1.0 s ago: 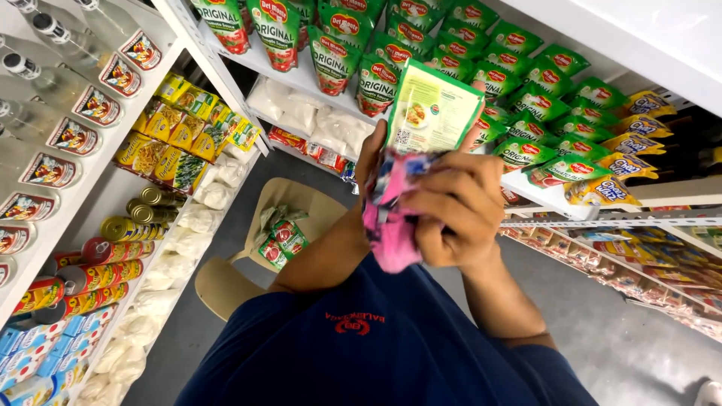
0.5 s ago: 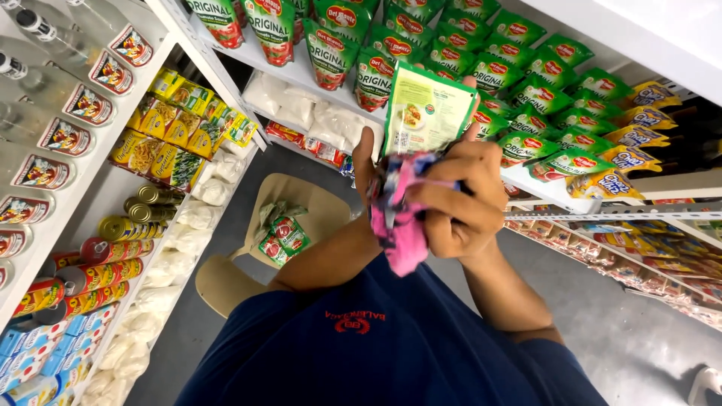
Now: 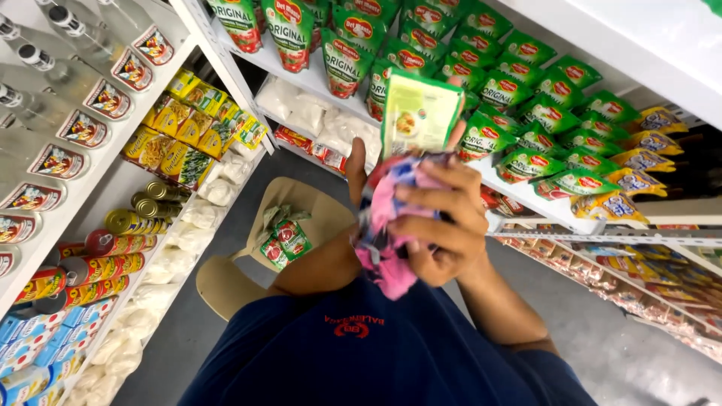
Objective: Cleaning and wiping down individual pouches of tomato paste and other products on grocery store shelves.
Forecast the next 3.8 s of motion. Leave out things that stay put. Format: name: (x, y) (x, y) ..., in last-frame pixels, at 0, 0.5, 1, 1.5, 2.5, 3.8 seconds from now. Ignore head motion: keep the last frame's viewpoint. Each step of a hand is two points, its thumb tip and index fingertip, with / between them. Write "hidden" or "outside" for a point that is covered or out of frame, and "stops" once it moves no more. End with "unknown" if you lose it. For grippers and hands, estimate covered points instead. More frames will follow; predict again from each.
green tomato sauce pouch: (419, 126) (425, 111) (441, 146) (473, 174) (516, 135) (393, 128)
pink and black patterned cloth: (389, 223) (425, 202) (475, 238) (515, 285) (532, 243) (427, 207)
left hand: (368, 147)/(464, 143) (401, 159)/(415, 128) (441, 148)/(405, 104) (475, 185)/(431, 134) (498, 236)/(516, 177) (372, 136)/(367, 57)
right hand: (413, 238)/(395, 222) (436, 224)/(431, 167) (488, 235)/(479, 202) (535, 273)/(519, 241) (532, 272)/(538, 230) (430, 186)/(416, 170)

